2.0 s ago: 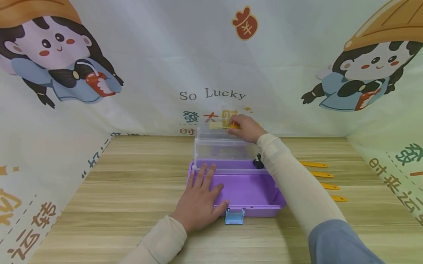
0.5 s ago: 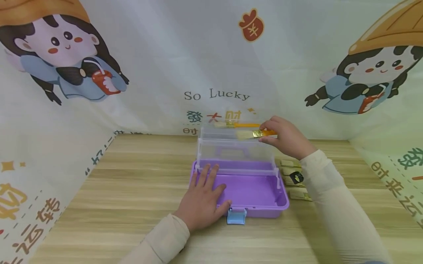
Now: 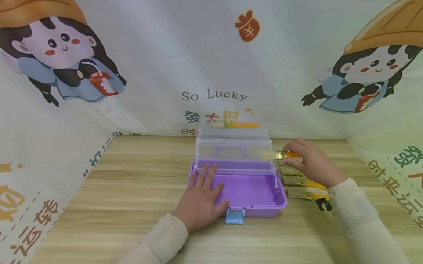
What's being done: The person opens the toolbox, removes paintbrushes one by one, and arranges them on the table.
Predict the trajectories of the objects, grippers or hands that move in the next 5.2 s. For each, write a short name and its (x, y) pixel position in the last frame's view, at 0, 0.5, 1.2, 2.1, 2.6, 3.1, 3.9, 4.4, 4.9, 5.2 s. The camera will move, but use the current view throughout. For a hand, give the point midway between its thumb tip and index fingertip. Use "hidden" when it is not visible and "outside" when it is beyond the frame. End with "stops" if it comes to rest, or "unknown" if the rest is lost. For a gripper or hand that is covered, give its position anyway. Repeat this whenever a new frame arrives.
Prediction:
paintbrush with orange handle: (284, 155) (310, 185) (317, 207) (316, 208) (344, 211) stops
right hand: (272, 156) (293, 183) (302, 205) (302, 204) (275, 159) (233, 128) (223, 128) (224, 129) stops

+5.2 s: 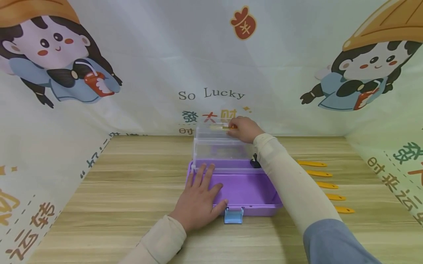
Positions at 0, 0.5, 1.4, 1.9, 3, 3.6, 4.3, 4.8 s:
paintbrush with orange handle: (233, 127) (232, 127) (233, 127) (233, 126) (233, 125) (235, 124) (269, 135) (302, 178)
right hand: (223, 131) (223, 131) (222, 132) (222, 129) (221, 130) (225, 126) (259, 137) (288, 177)

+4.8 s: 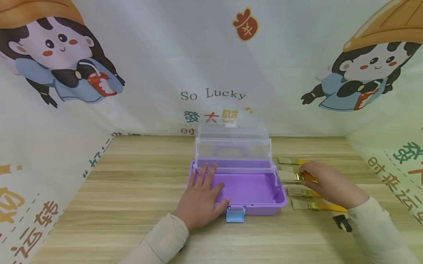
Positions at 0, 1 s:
paintbrush with orange handle: (303, 177) (321, 220)
right hand: (290, 177) (308, 215)

